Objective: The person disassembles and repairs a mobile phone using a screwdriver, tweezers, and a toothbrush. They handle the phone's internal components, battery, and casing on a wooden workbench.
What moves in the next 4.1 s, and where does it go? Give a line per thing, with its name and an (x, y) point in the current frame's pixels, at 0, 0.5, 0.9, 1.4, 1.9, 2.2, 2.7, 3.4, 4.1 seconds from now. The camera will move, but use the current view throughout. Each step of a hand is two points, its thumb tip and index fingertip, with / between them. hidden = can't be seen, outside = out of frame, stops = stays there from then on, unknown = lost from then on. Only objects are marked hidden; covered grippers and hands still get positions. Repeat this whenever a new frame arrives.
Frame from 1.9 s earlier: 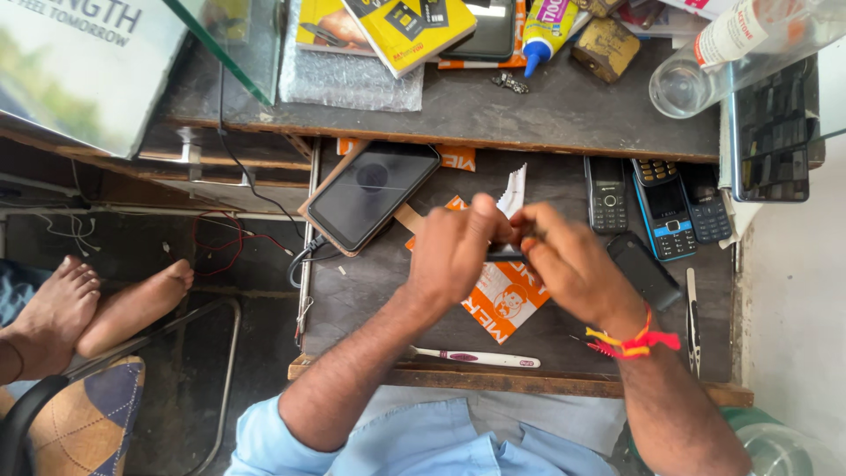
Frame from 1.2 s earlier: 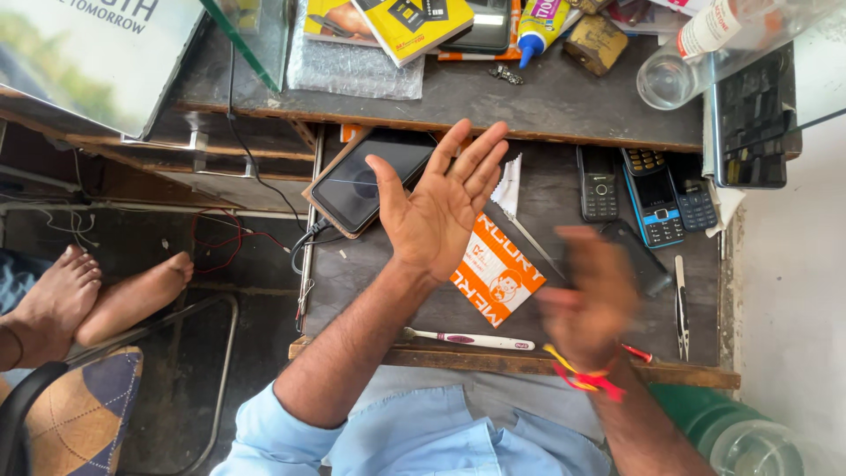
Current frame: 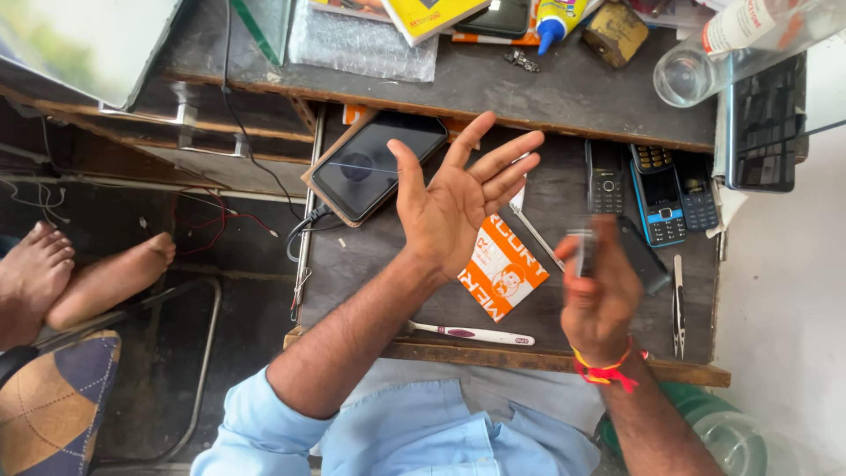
black keypad phone: (580, 254) (487, 259) (528, 253) (560, 261) (550, 227) (549, 231) (542, 234) (538, 239) (533, 233)
white-labelled phone battery: hidden (481, 270) (525, 251) (536, 238) (547, 225) (542, 225) (527, 228) (521, 233) (513, 229)
left hand: (389, 144)/(494, 113) (405, 141)/(499, 123) (530, 213)/(525, 206) (510, 274)/(554, 215) (532, 223)/(530, 181) (537, 249)/(534, 185) (537, 255)/(525, 189) (528, 253)/(523, 194) (526, 250)/(516, 198)
right hand: (528, 274)/(539, 230) (489, 293)/(487, 241) (573, 246)/(513, 225) (540, 293)/(616, 227) (601, 239)/(557, 213) (582, 245)/(556, 214) (567, 248)/(546, 220) (561, 249)/(540, 220) (547, 253)/(534, 222)

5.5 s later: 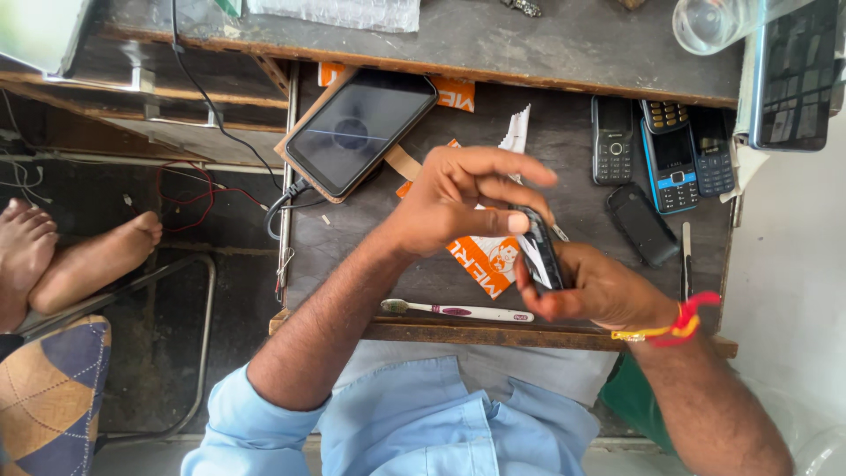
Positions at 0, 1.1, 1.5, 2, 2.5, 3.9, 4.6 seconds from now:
black keypad phone: (539, 249) (538, 246) (532, 223) (515, 217) (510, 242) (507, 273) (473, 188)
white-labelled phone battery: (533, 257) (404, 238) stops
left hand: (524, 218)/(547, 170) (512, 176)/(524, 168) (485, 218)/(492, 220) (501, 269)/(483, 237) (517, 292)/(486, 232) (503, 268)/(522, 262) (466, 134)/(506, 137)
right hand: (537, 311)/(515, 283) (571, 234)/(524, 275) (585, 181)/(556, 223) (533, 231)/(523, 175) (518, 263)/(512, 197) (555, 281)/(550, 252) (646, 268)/(654, 258)

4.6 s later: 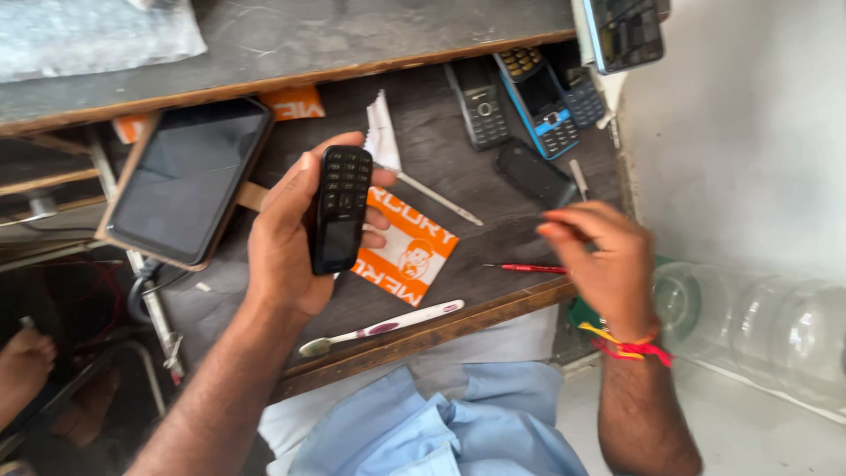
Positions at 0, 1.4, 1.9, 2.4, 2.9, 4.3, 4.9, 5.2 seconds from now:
black keypad phone: (341, 209) (403, 210) (408, 214) (408, 215) (405, 220) (398, 210) stops
long metal pry tool: (438, 198) (511, 155) (537, 162) (531, 162) (504, 149) (531, 151) stops
left hand: (306, 157)/(358, 142) (387, 221)/(422, 194) (392, 225)/(423, 197) (391, 226)/(423, 198) (399, 227)/(424, 201) (368, 200)/(419, 183) (376, 208)/(417, 190) (380, 209)/(416, 190)
right hand: (547, 224)/(551, 211) (476, 179)/(487, 158) (483, 196)/(496, 172) (480, 193)/(495, 169) (452, 196)/(461, 171) (474, 180)/(486, 160) (472, 186)/(485, 162) (467, 189)/(480, 166)

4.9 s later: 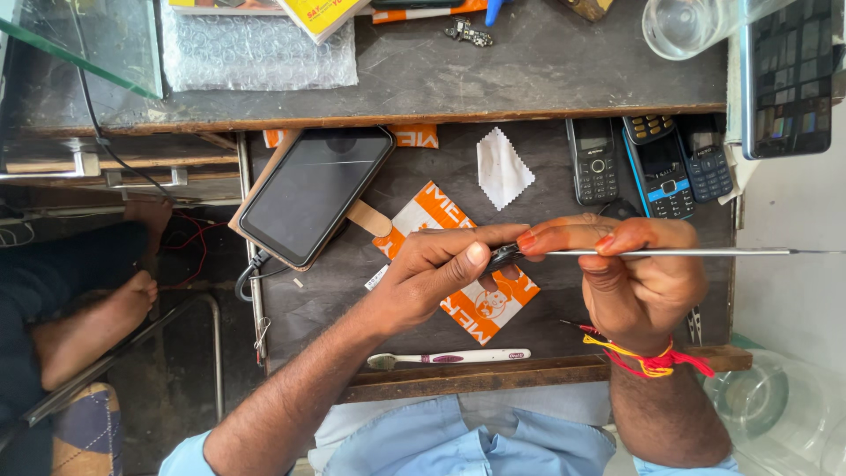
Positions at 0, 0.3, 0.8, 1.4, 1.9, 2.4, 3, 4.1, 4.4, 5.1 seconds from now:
black keypad phone: (502, 257) (499, 253) (481, 246) (484, 248) (482, 247) (482, 249) (477, 245) (446, 242) (435, 232) (450, 226)
long metal pry tool: (681, 251) (674, 247) (625, 320) (685, 241) (666, 226) (672, 236) (641, 210) (620, 197) (633, 159) (513, 196)
left hand: (482, 249)/(521, 233) (484, 250)/(520, 231) (468, 239)/(506, 214) (454, 245)/(503, 225) (451, 249)/(498, 227) (458, 253)/(496, 231) (454, 247)/(489, 226) (406, 194)/(466, 189) (379, 185)/(456, 171) (377, 188)/(451, 166)
right hand: (593, 258)/(613, 236) (585, 258)/(606, 236) (542, 263)/(565, 261) (596, 251)/(611, 228) (596, 242)/(610, 220) (587, 252)/(599, 227) (564, 233)/(578, 215) (550, 210)/(555, 196) (602, 174)/(590, 167) (467, 233)/(482, 198)

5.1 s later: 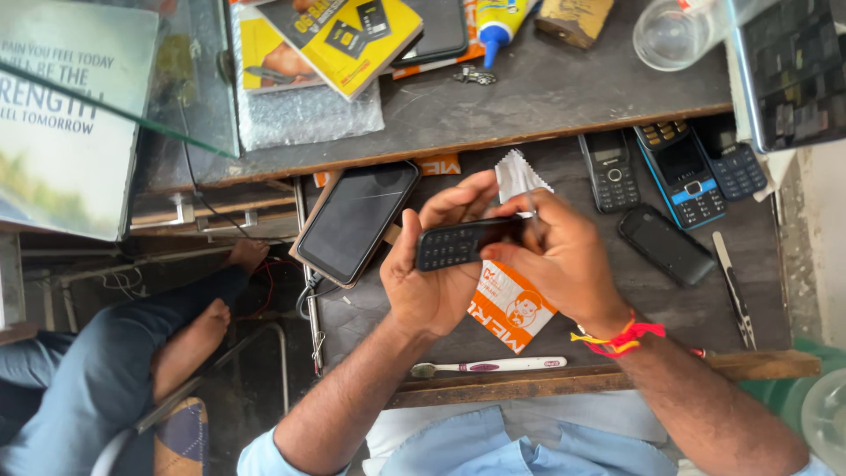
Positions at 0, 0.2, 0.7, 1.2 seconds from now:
black keypad phone: (468, 243) (472, 257) (489, 265) (483, 272)
long metal pry tool: (526, 214) (566, 243) (692, 210) (624, 300)
left hand: (401, 211)/(464, 190) (397, 220)/(502, 193) (436, 250)/(527, 257) (439, 256)/(532, 264)
right hand: (486, 250)/(498, 218) (512, 253)/(521, 234) (697, 235)/(616, 252) (538, 295)/(544, 285)

